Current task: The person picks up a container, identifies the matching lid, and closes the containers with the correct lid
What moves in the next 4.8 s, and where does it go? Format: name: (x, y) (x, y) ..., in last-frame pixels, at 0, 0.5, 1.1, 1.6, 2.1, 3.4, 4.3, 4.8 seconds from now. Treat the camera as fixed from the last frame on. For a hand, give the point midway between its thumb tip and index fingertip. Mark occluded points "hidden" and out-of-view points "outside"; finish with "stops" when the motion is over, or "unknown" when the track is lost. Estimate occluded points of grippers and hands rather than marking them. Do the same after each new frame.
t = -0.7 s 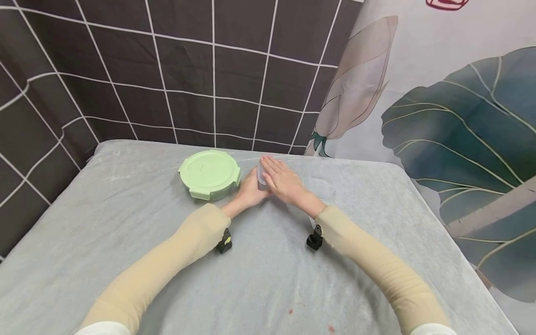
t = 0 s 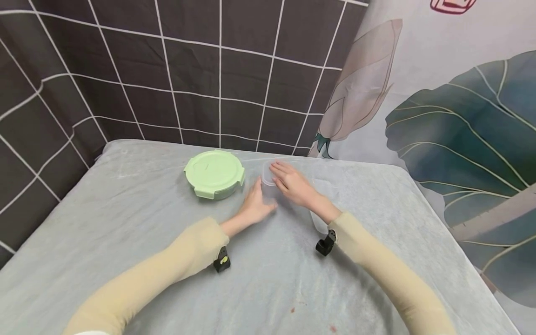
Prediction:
left hand: (271, 190) (280, 208) (307, 205) (320, 197) (321, 190) (323, 180) (321, 184) (321, 185)
right hand: (275, 172) (292, 181) (316, 188) (335, 189) (346, 193) (343, 208) (340, 213) (340, 214)

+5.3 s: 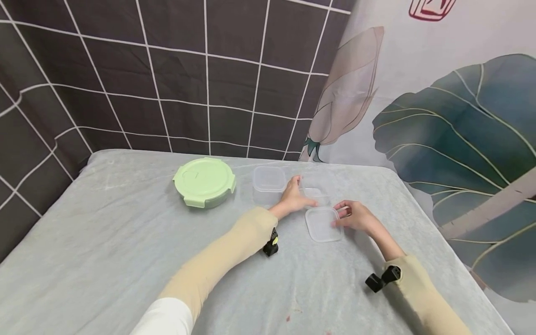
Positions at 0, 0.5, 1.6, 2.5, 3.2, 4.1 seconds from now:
clear square plastic lid: (323, 224) (326, 223) (326, 197) (319, 180) stops
right hand: (338, 217) (341, 214) (348, 197) (340, 180) (326, 179) (320, 188)

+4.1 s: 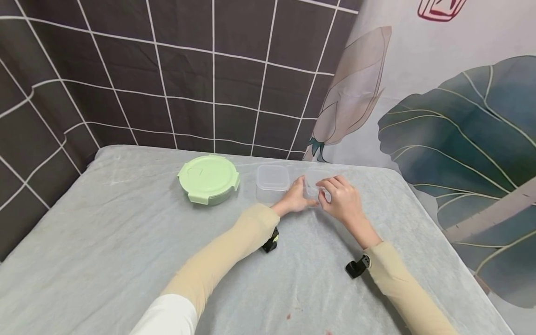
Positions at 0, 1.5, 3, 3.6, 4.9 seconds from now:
right hand: (324, 188) (311, 182) (312, 180) stops

